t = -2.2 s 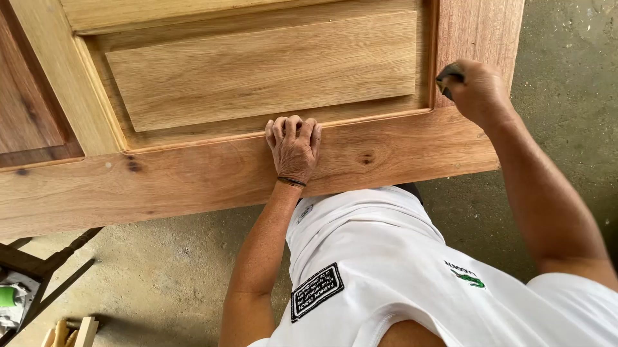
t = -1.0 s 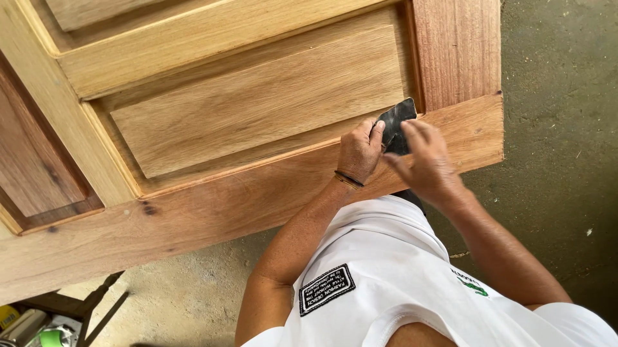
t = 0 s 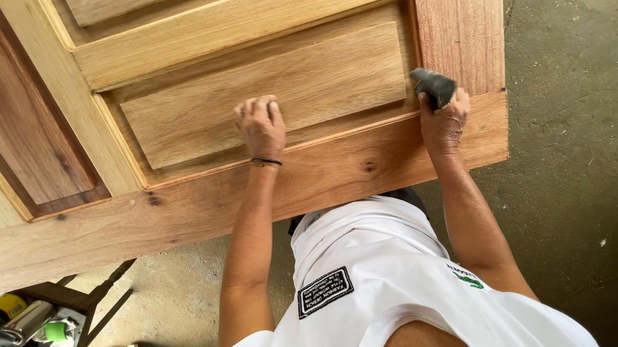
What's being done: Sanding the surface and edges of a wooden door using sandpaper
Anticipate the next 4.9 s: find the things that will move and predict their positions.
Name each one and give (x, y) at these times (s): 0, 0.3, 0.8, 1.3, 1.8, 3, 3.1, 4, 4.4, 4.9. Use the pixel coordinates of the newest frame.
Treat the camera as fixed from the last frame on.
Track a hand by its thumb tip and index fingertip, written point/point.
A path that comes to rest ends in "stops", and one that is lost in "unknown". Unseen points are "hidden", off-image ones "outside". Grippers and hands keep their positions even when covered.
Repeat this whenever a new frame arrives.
folded dark sandpaper: (434, 88) (426, 31) (426, 79) (422, 79) (431, 33) (405, 21) outside (433, 46) outside (433, 89)
left hand: (271, 104)/(273, 100) (261, 106)/(260, 100) stops
right hand: (424, 95)/(441, 90) (421, 41)/(434, 26) (420, 84)/(434, 58) (413, 81)/(424, 65) (421, 49)/(436, 12) (411, 25)/(420, 16) (411, 11)/outside (429, 52)/(450, 27) (425, 18)/(422, 5) (425, 97)/(434, 76)

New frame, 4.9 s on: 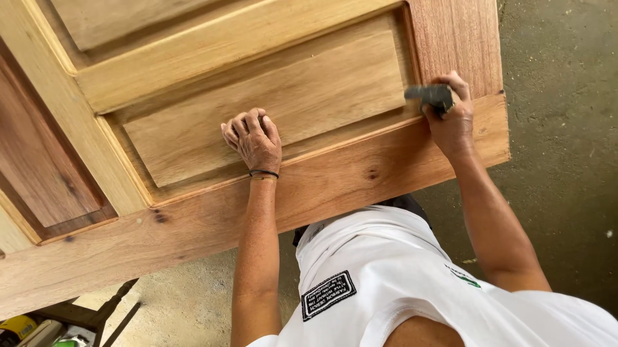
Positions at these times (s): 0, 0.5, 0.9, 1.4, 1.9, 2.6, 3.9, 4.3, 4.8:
folded dark sandpaper: (432, 97) (406, 130) (400, 109) (411, 102) (420, 118) (424, 92) (400, 149) (420, 146) (409, 72)
left hand: (265, 119)/(261, 115) (428, 115)/(424, 106) (407, 92)/(403, 90) (421, 86)/(418, 85) (423, 85)/(417, 91) (420, 44)/(420, 55) (423, 116)/(415, 120) (428, 107)/(419, 115) (412, 20)/(408, 26)
right hand: (423, 105)/(431, 85) (388, 157)/(403, 168) (427, 135)/(425, 133) (482, 79)/(513, 58) (482, 78)/(510, 57) (485, 77)/(513, 55) (490, 68)/(517, 49) stops

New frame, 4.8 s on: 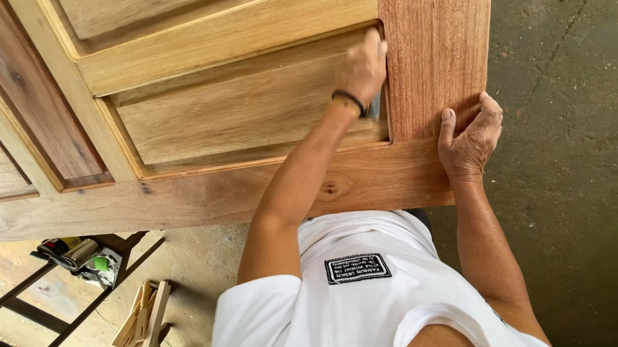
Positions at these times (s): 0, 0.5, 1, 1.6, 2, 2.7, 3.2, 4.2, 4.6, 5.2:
folded dark sandpaper: (375, 96) (372, 151) (375, 132) (370, 121) (371, 123) (367, 76) (366, 78) (363, 79) (359, 71) (365, 103)
left hand: (381, 43)/(380, 47) (372, 114)/(367, 108) (289, 114)/(285, 102) (240, 111)/(227, 98) stops
right hand: (450, 113)/(483, 95) (366, 153)/(368, 128) (375, 116)/(381, 117) (372, 103)/(373, 108) (372, 107)/(373, 111) (368, 48)/(362, 47) (367, 52)/(363, 49) (373, 61)/(366, 59) (370, 47)/(364, 45) (378, 87)/(373, 87)

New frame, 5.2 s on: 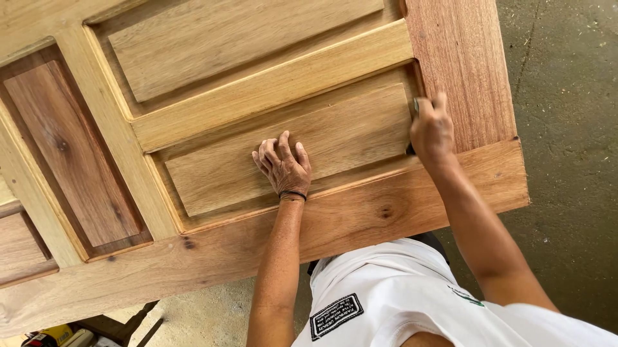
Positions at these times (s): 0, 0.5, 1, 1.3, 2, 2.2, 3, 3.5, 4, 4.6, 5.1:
folded dark sandpaper: (413, 126) (413, 135) (418, 145) (410, 109) (419, 154) (414, 140) (410, 134) (447, 172) (408, 136) (422, 95) (430, 112)
left hand: (298, 145)/(285, 133) (298, 145)/(285, 134) (298, 145)/(286, 134) (298, 145)/(286, 134) (298, 145)/(286, 134) (298, 145)/(286, 134) (298, 145)/(287, 133) (376, 154)/(376, 150) (414, 144)/(402, 142) (433, 123)/(430, 132) (442, 153)/(437, 155)
right hand: (424, 111)/(419, 112) (422, 120)/(418, 116) (421, 129)/(416, 128) (420, 90)/(416, 98) (418, 136)/(416, 133) (416, 122)/(416, 120) (418, 115)/(423, 119) (440, 155)/(442, 148) (440, 168)/(447, 148) (482, 162)/(494, 149) (484, 157)/(495, 146)

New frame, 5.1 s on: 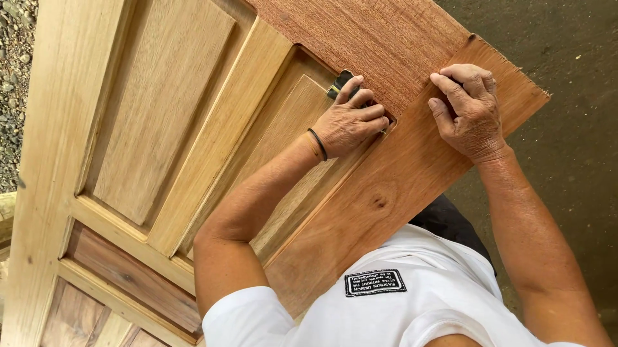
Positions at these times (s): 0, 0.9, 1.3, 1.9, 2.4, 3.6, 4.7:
folded dark sandpaper: (343, 88) (332, 72) (337, 80) (353, 82) (330, 72) (317, 71) (345, 78)
left hand: (384, 120)/(382, 123) (369, 109)/(374, 115) (383, 110)/(381, 114) (389, 117)/(386, 118) (376, 111)/(372, 102) (363, 97)/(366, 97) (381, 116)/(383, 121)

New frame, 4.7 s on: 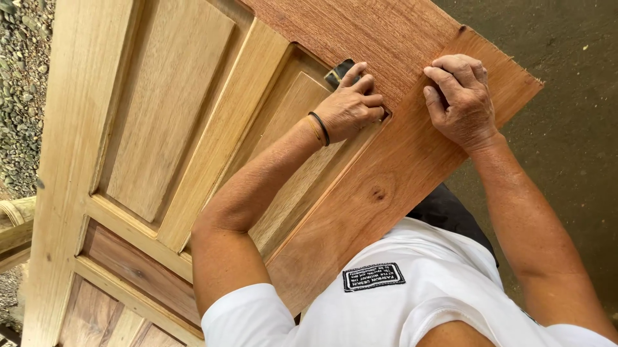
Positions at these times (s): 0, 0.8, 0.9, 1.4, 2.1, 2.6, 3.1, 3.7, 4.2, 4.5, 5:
folded dark sandpaper: (341, 74) (242, 110) (240, 120) (256, 100) (269, 82) (277, 74) (284, 75) (262, 107) (269, 102) (281, 86) (283, 81)
left hand: (377, 110)/(379, 115) (264, 98)/(257, 94) (264, 106)/(257, 104) (277, 83)/(274, 86) (289, 59)/(291, 60) (292, 67)/(275, 51) (295, 81)/(287, 65) (277, 112)/(272, 101) (279, 111)/(276, 92) (300, 96)/(288, 75) (290, 89)/(287, 72)

